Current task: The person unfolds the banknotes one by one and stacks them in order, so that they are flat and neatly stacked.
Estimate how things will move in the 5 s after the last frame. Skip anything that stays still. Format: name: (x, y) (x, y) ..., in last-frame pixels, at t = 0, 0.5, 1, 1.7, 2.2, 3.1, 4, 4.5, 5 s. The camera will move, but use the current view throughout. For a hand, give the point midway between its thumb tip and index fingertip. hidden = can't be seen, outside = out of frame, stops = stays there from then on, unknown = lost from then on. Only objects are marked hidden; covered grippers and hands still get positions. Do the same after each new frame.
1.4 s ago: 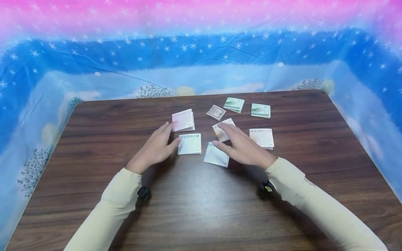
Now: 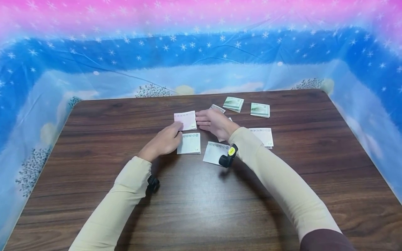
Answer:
pink 100 banknote: (185, 121) (186, 120) (188, 117) (192, 113) (196, 126) (207, 163) (216, 166) stops
left hand: (179, 126) (181, 127) (185, 123) (192, 117) (194, 127) (206, 158) (197, 161) (191, 162) (189, 165)
right hand: (194, 115) (195, 115) (194, 114) (192, 113) (196, 125) (203, 161) (225, 161) (233, 161) (236, 163)

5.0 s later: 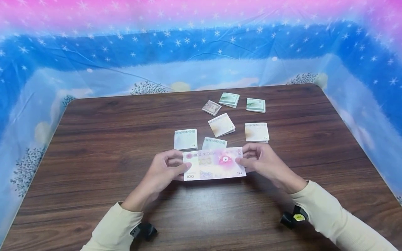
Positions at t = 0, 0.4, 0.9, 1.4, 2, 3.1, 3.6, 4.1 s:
pink 100 banknote: (214, 164) (214, 172) (215, 180) stops
left hand: (186, 161) (188, 167) (189, 175) (189, 175) (189, 171) (193, 156) (208, 162) (208, 163)
right hand: (232, 158) (234, 167) (231, 174) (231, 173) (231, 168) (229, 147) (226, 140) (224, 138)

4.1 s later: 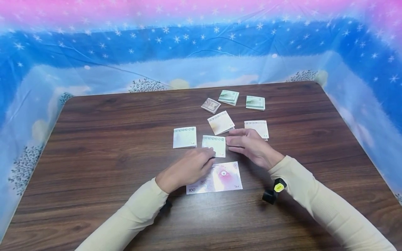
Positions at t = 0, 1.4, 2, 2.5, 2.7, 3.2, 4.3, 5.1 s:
green 50 banknote: (214, 146) (212, 144) (211, 142) (209, 146) (210, 147) (212, 150) (212, 165) (214, 176)
left hand: (208, 161) (213, 142) (210, 139) (207, 142) (202, 142) (192, 145) (186, 161) (188, 170)
right hand: (224, 136) (214, 141) (210, 140) (207, 144) (209, 144) (220, 144) (229, 158) (230, 170)

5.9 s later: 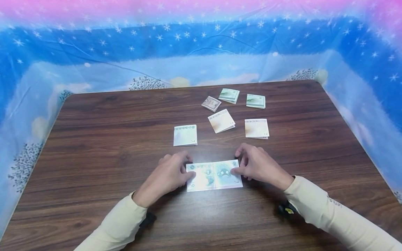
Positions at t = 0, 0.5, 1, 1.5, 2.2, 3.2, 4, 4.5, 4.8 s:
green 50 banknote: (185, 135) (185, 135) (187, 136) (195, 138) (197, 139) (204, 141) (205, 141) (210, 143) (211, 147)
left hand: (190, 165) (180, 142) (185, 144) (193, 148) (195, 148) (203, 139) (204, 138) (200, 140) (194, 144)
right hand: (229, 163) (221, 145) (214, 137) (209, 138) (209, 137) (206, 139) (203, 140) (210, 142) (218, 144)

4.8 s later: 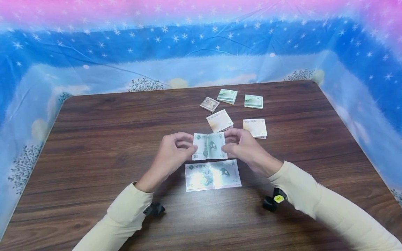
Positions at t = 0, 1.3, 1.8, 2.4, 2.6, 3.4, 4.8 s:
green 50 banknote: (209, 146) (212, 166) (213, 173) (213, 175) stops
light brown 20 banknote: (220, 121) (220, 121) (220, 121) (220, 121) (220, 121) (220, 121) (213, 127)
left hand: (193, 144) (185, 164) (187, 168) (187, 168) (187, 168) (202, 137) (210, 143)
right hand: (216, 144) (229, 159) (229, 166) (229, 164) (229, 163) (227, 128) (217, 127)

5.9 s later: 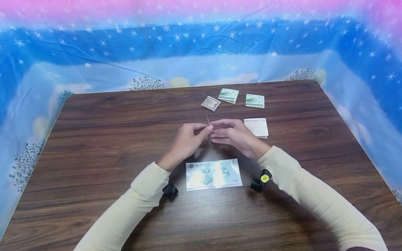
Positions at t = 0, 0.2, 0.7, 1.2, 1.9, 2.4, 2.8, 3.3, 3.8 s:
light brown 20 banknote: (209, 128) (208, 129) (209, 133) (210, 139) (212, 150) (213, 160) (214, 169) (214, 174) (213, 174)
left hand: (208, 127) (207, 128) (206, 132) (198, 133) (191, 145) (193, 154) (194, 163) (194, 166) (193, 166)
right hand: (208, 129) (207, 129) (207, 129) (214, 134) (224, 143) (226, 155) (226, 163) (226, 166) (228, 162)

